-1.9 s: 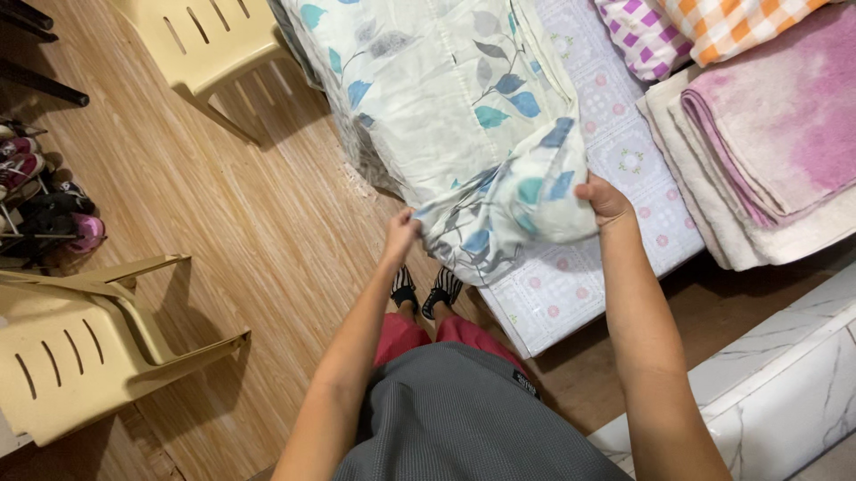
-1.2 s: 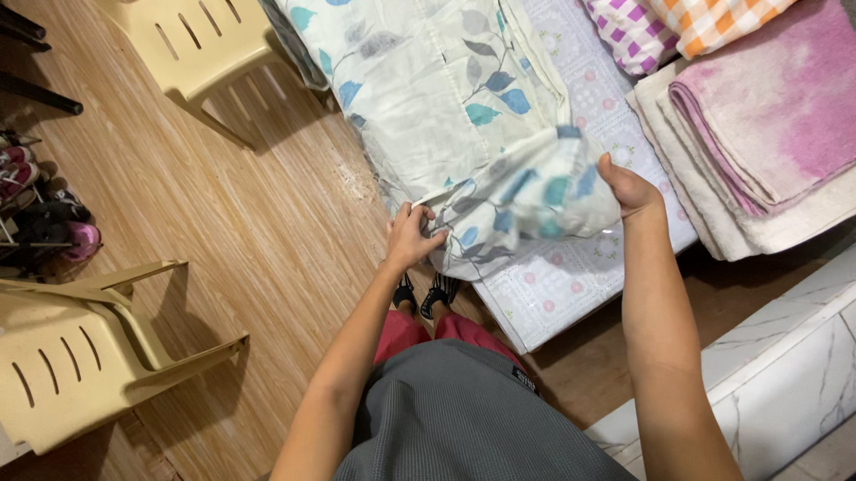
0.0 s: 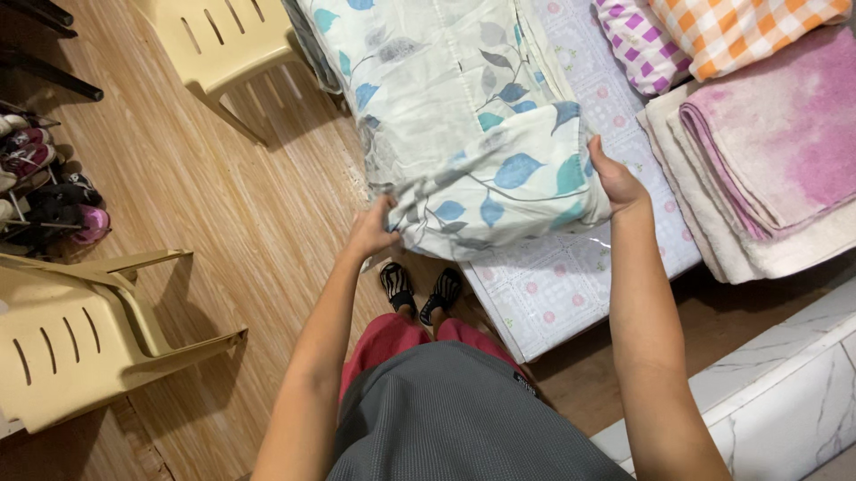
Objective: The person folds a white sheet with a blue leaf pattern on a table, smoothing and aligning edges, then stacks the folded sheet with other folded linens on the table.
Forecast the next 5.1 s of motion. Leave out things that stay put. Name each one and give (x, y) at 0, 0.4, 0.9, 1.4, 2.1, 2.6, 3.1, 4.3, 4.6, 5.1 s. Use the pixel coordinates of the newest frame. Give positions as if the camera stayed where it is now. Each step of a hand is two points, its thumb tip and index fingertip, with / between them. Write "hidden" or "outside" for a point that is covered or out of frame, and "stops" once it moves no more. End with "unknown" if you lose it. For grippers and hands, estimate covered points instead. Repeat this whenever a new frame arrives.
white sheet with blue leaf pattern: (444, 91) (443, 94) (443, 95) (441, 89) (440, 92) (432, 82) (435, 79) (441, 74) (435, 79) (441, 87)
left hand: (395, 236)/(391, 209) (372, 253)/(380, 244) (392, 252)/(404, 234) (395, 251)/(408, 234) (344, 273)/(337, 256) (423, 189)/(416, 177) (497, 188)/(489, 187) (507, 171)/(502, 168) (515, 159)/(501, 160) (395, 234)/(396, 225)
right hand: (593, 138)/(557, 139) (570, 161)/(576, 183) (630, 104)/(606, 102) (647, 110)/(617, 102) (633, 119)/(610, 127) (592, 102)/(567, 124) (562, 178)/(568, 188) (554, 175)/(579, 158) (520, 203)/(521, 173) (531, 204)/(534, 178)

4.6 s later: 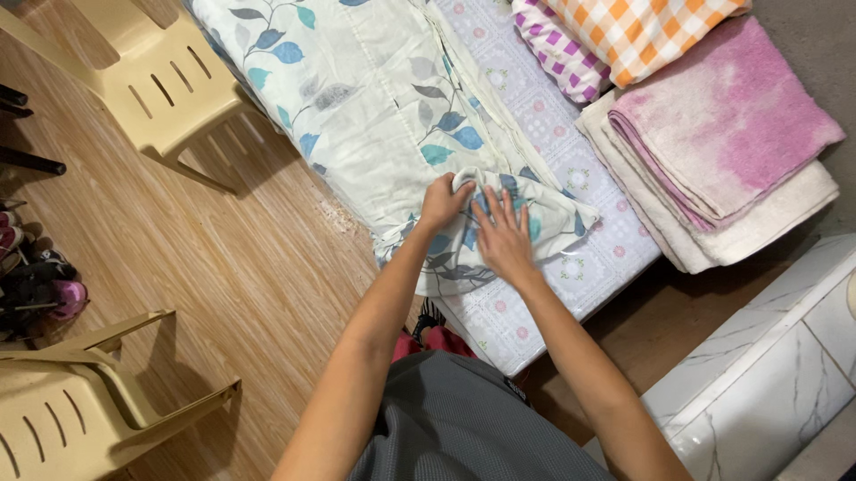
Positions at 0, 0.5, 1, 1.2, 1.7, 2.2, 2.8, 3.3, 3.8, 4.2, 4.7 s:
white sheet with blue leaf pattern: (381, 118) (390, 122) (382, 124) (385, 126) (385, 125) (386, 127) (379, 126) (384, 126) (384, 121) (385, 121) (387, 135)
left hand: (473, 184)/(461, 185) (365, 273)/(367, 261) (351, 238)/(349, 223) (382, 260)/(376, 238) (365, 251)/(364, 242) (381, 268)/(386, 263) (412, 257)/(413, 248) (429, 291)/(432, 293) (360, 273)/(364, 259) (388, 254)/(386, 252) (423, 317)/(412, 287)
right hand: (482, 227)/(479, 198) (495, 225)/(495, 199) (499, 215)/(497, 188) (502, 212)/(502, 186) (461, 219)/(459, 196) (442, 276)/(449, 266) (443, 238)/(444, 230) (448, 220)/(453, 192) (445, 219)/(449, 192) (446, 221)/(449, 194) (551, 263)/(511, 237)

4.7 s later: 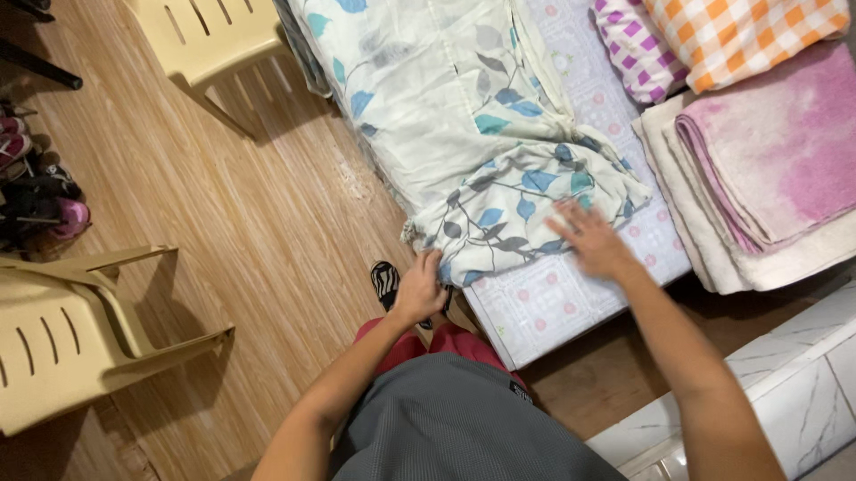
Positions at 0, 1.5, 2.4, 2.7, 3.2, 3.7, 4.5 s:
white sheet with blue leaf pattern: (435, 94) (390, 1) outside (389, 7) (391, 11) stops
left hand: (440, 285)/(433, 253) (332, 135)/(338, 136) (371, 107)/(358, 92) (377, 98)/(373, 99) (366, 87)/(368, 97) (363, 95)/(357, 102) (400, 175)/(396, 174)
right hand: (578, 249)/(543, 217) (489, 33)/(479, 36) (470, 89)/(477, 62) (515, 131)/(524, 135) (530, 126)/(535, 130) (571, 121)/(576, 123) (589, 101)/(597, 100)

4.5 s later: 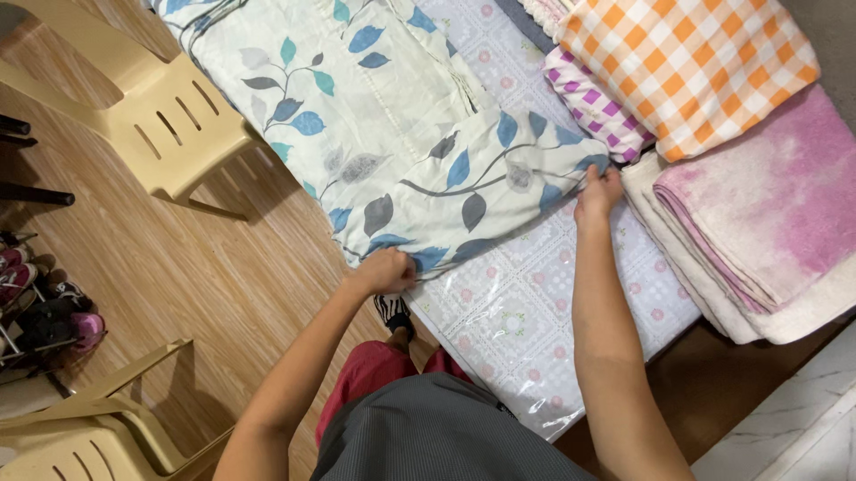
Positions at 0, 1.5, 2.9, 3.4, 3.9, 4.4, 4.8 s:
white sheet with blue leaf pattern: (372, 127) (349, 115) (364, 119) (359, 133) (349, 129) (374, 124) (355, 122)
left hand: (411, 282)/(407, 281) (462, 120)/(460, 117) (446, 204)/(430, 170) (445, 159)/(435, 159) (458, 176)/(460, 154) (381, 233)/(374, 204) (313, 238)/(306, 196)
right hand: (590, 162)/(597, 159) (504, 189)/(505, 194) (515, 178)/(521, 166) (556, 193)/(552, 193) (516, 192)/(513, 170) (484, 179)/(478, 131) (477, 170)/(473, 124)

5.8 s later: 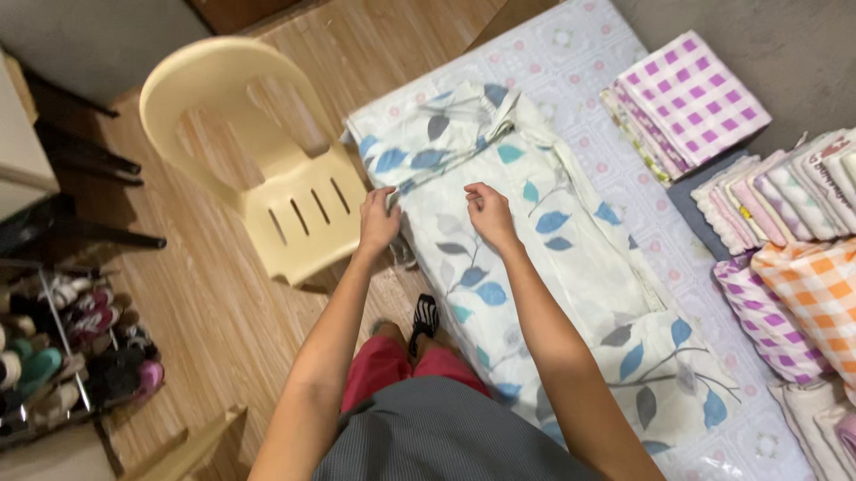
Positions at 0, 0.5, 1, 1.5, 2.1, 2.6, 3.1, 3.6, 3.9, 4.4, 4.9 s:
white sheet with blue leaf pattern: (535, 274) (535, 274) (532, 266) (524, 259) (522, 256) (540, 295) (555, 313) (565, 309) (561, 304) (567, 302) (567, 318)
left hand: (397, 206)/(392, 187) (394, 155)/(382, 134) (420, 171)/(410, 150) (396, 184)/(398, 167) (365, 222)/(365, 221) (410, 296)/(416, 294) (442, 306)/(432, 280) (453, 320)/(451, 305) (440, 315)/(442, 306) (434, 274)/(416, 244) (431, 253)/(428, 255)
right hand: (473, 201)/(467, 188) (481, 112)/(474, 118) (468, 126)/(456, 92) (472, 142)/(471, 126) (501, 120)/(490, 108) (565, 219)/(557, 207) (547, 220)/(571, 212) (573, 250)/(597, 235) (578, 217)/(600, 200) (580, 222)/(600, 199) (562, 170)/(567, 174)

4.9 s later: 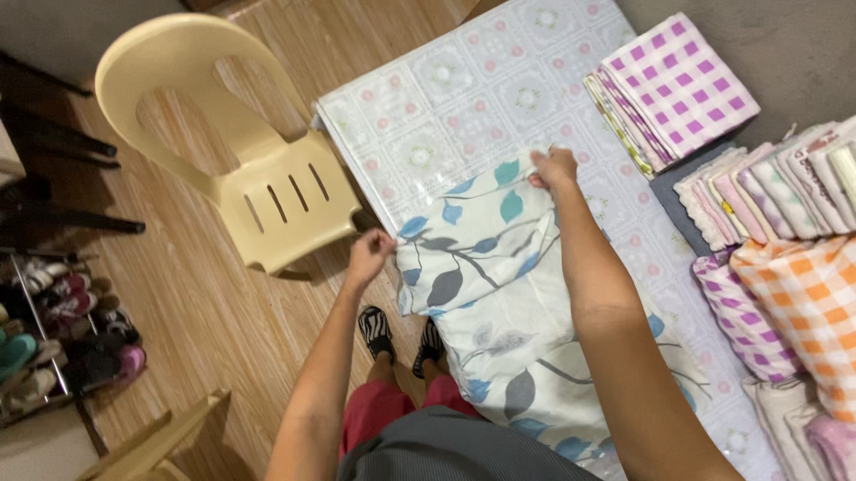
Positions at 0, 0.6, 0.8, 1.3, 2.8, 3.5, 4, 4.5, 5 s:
white sheet with blue leaf pattern: (528, 307) (520, 277) (520, 282) (517, 289) (539, 302) (540, 295) (559, 324) (555, 329) (564, 317)
left hand: (391, 237)/(388, 239) (388, 231)/(377, 212) (379, 226)/(376, 217) (452, 279)/(430, 238) (495, 384)/(490, 378) (488, 395)/(477, 381) (507, 404)/(499, 392) outside/(518, 442) (496, 457)/(507, 437)
right hand: (532, 153)/(538, 158) (437, 210)/(424, 185) (450, 186)/(443, 180) (488, 229)/(506, 204) (547, 351)/(553, 334) (683, 361)/(700, 362) (700, 390)/(713, 375) (666, 417)/(647, 399) (679, 384)/(659, 379)

